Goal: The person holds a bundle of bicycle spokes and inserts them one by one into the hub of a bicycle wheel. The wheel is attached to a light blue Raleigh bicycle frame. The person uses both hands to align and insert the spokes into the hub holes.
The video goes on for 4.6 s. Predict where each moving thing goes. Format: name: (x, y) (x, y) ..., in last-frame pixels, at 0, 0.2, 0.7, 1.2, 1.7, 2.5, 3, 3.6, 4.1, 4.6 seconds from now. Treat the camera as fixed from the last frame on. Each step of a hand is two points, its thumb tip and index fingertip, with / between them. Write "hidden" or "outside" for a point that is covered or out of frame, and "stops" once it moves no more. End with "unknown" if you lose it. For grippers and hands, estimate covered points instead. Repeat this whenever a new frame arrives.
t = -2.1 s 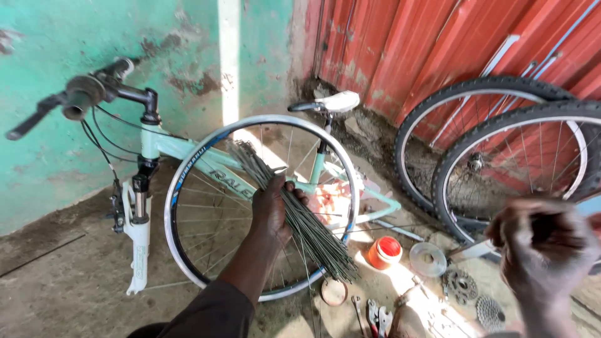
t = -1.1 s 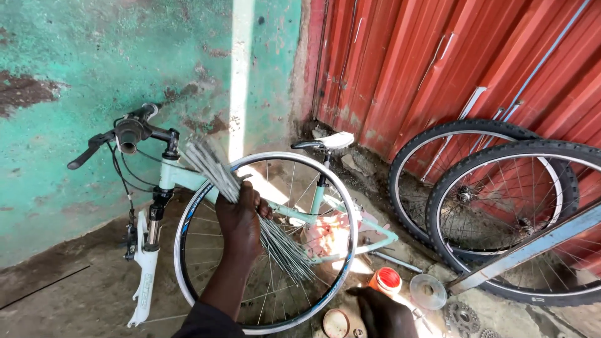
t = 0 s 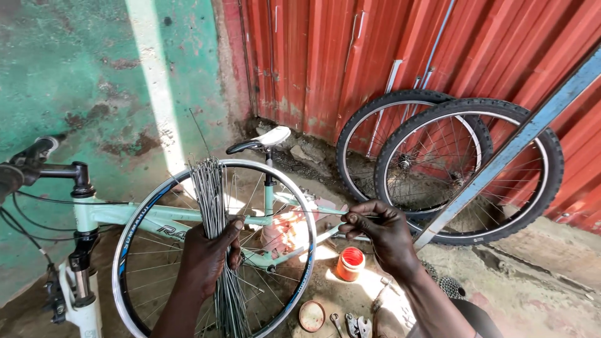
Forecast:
bundle of metal spokes: (219, 246) (218, 249) (208, 247) (238, 255) (187, 227) (193, 218) (191, 225) (196, 221) stops
single metal spoke: (324, 212) (319, 210) (316, 211) (298, 209) (271, 227) (255, 245) stops
left hand: (240, 222)/(245, 224) (228, 216)/(236, 216) (219, 212)/(219, 219) (255, 229)/(253, 238) (203, 201)/(200, 213) (207, 198)/(206, 206) (209, 201)/(205, 207) (208, 201)/(206, 207) (210, 199)/(210, 208) (214, 201)/(210, 207)
right hand: (353, 217)/(353, 212) (351, 212)/(354, 193) (350, 208)/(355, 195) (325, 206)/(324, 199) (276, 222)/(277, 222) (259, 237)/(261, 235) (256, 236)/(259, 234) (259, 234)/(262, 235) stops

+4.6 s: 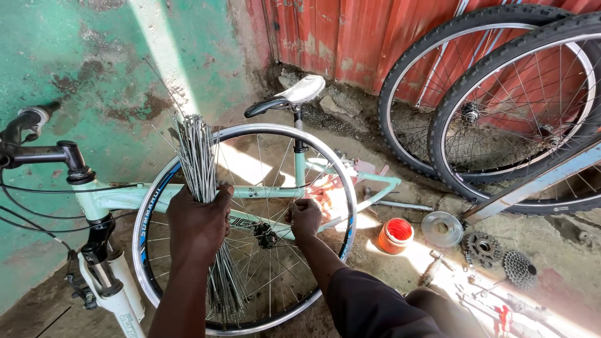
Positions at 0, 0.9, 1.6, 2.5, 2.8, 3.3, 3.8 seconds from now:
bundle of metal spokes: (210, 216) (213, 216) (214, 217) (214, 221) (216, 233) (213, 221) (242, 220)
single metal spoke: (285, 212) (287, 211) (287, 212) (295, 207) (298, 189) (300, 276) hidden
left hand: (229, 186)/(224, 194) (226, 185)/(224, 194) (223, 187)/(221, 193) (228, 187)/(227, 200) (215, 183)/(222, 191) (183, 177)/(196, 185) (236, 179)/(243, 181)
right hand: (289, 203)/(293, 204) (288, 203)/(293, 204) (290, 204)/(294, 205) (303, 202)/(304, 204) (313, 189)/(309, 184) (336, 291)/(314, 280) (305, 264)/(292, 253)

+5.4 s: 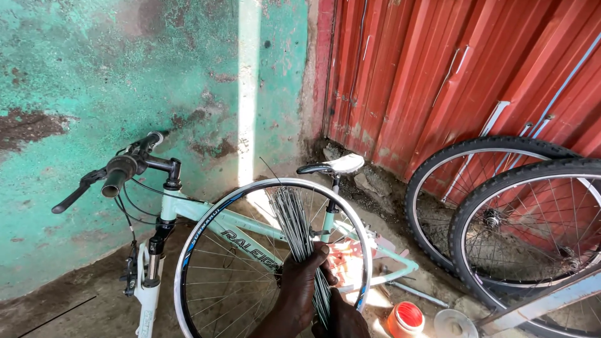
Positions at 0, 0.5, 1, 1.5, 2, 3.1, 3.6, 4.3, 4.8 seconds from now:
bundle of metal spokes: (308, 261) (305, 265) (304, 264) (347, 288) (351, 295) (347, 292) (345, 300) (339, 302) (338, 302)
left hand: (327, 249)/(326, 249) (323, 247)/(319, 262) (324, 246)/(318, 265) (366, 303)/(362, 308) (370, 316)/(364, 320) (365, 303)/(351, 316) (370, 303)/(364, 316) (363, 293)/(371, 306) (364, 299)/(371, 304)

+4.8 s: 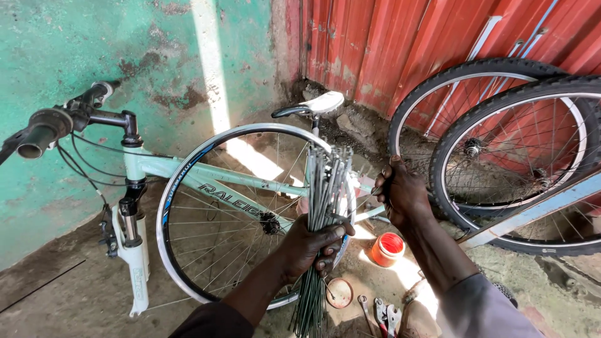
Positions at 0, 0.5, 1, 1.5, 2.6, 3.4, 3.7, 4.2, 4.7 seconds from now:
bundle of metal spokes: (318, 237) (316, 234) (306, 225) (306, 242) (239, 244) (214, 208) (218, 204) (225, 206) (224, 205)
single metal spoke: hidden (359, 195) (372, 170) (346, 193) hidden (287, 215) (286, 215) stops
left hand: (344, 231)/(351, 236) (340, 225)/(348, 223) (326, 225)/(335, 234) (326, 218)/(341, 237) (259, 206)/(259, 228) (226, 171)/(229, 192) (230, 173)/(233, 194) (236, 176)/(239, 196) (241, 175)/(241, 195)
right hand: (391, 166)/(389, 166) (399, 165)/(385, 175) (403, 148)/(388, 157) (355, 194)/(350, 188) (395, 212)/(390, 209) (293, 209)/(296, 210) (291, 211)/(295, 213) (295, 206)/(298, 209) (293, 206)/(295, 208)

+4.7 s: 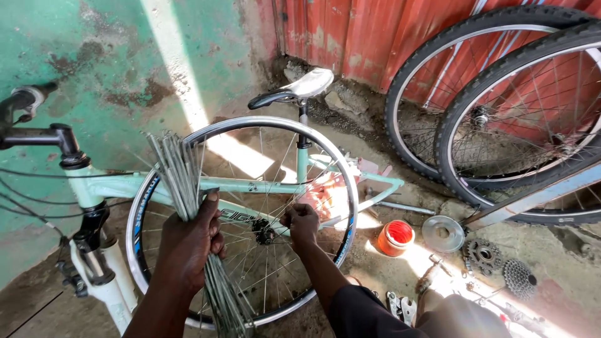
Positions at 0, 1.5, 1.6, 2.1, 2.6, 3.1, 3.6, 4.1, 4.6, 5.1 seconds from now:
bundle of metal spokes: (202, 235) (205, 238) (200, 238) (260, 266) (271, 252) (278, 244) (293, 281) (305, 266) (293, 263) (321, 268)
single metal spoke: (284, 213) (268, 206) (255, 204) (303, 250) hidden hidden hidden hidden hidden hidden
left hand: (219, 193)/(223, 218) (202, 184)/(223, 208) (189, 183)/(213, 204) (205, 211)/(256, 213) (243, 210)/(286, 225) (295, 215)/(301, 236) (287, 234)/(302, 252) (302, 232)/(315, 230) (316, 239)/(316, 252) (349, 244)/(343, 267)
right hand: (290, 207)/(293, 209) (285, 206)/(281, 201) (277, 211)/(271, 204) (339, 272)/(327, 253) (338, 278)/(318, 260) (305, 308)/(294, 286) outside/(289, 303) (299, 319)/(305, 321) (354, 220)/(352, 237) (370, 177)/(367, 176)

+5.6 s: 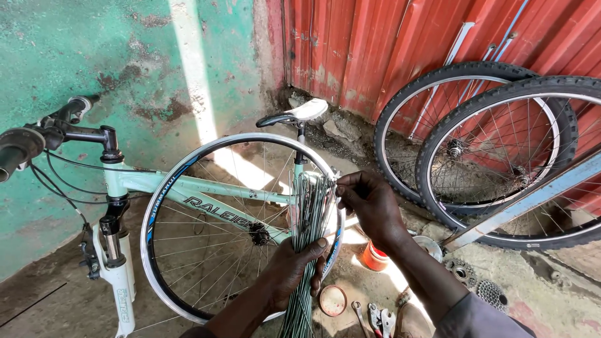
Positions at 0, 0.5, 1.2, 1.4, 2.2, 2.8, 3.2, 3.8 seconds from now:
bundle of metal spokes: (306, 257) (306, 259) (306, 261) (299, 260) (225, 219) (295, 245) stops
single metal spoke: hidden hidden (334, 234) (345, 214) (381, 190) (319, 212) (312, 210) (319, 212)
left hand: (329, 241)/(323, 262) (328, 240)/(327, 259) (321, 237)/(326, 250) (316, 229)/(317, 240) (228, 181)/(229, 191) (322, 223)/(318, 230) (320, 219)/(318, 231) (320, 220)/(321, 234)
right hand: (337, 189)/(339, 188) (339, 189)/(333, 185) (348, 180)/(345, 180) (363, 170)/(360, 166) (403, 151)/(401, 151) (328, 187)/(320, 185) (321, 191)/(315, 188) (326, 184)/(320, 190)

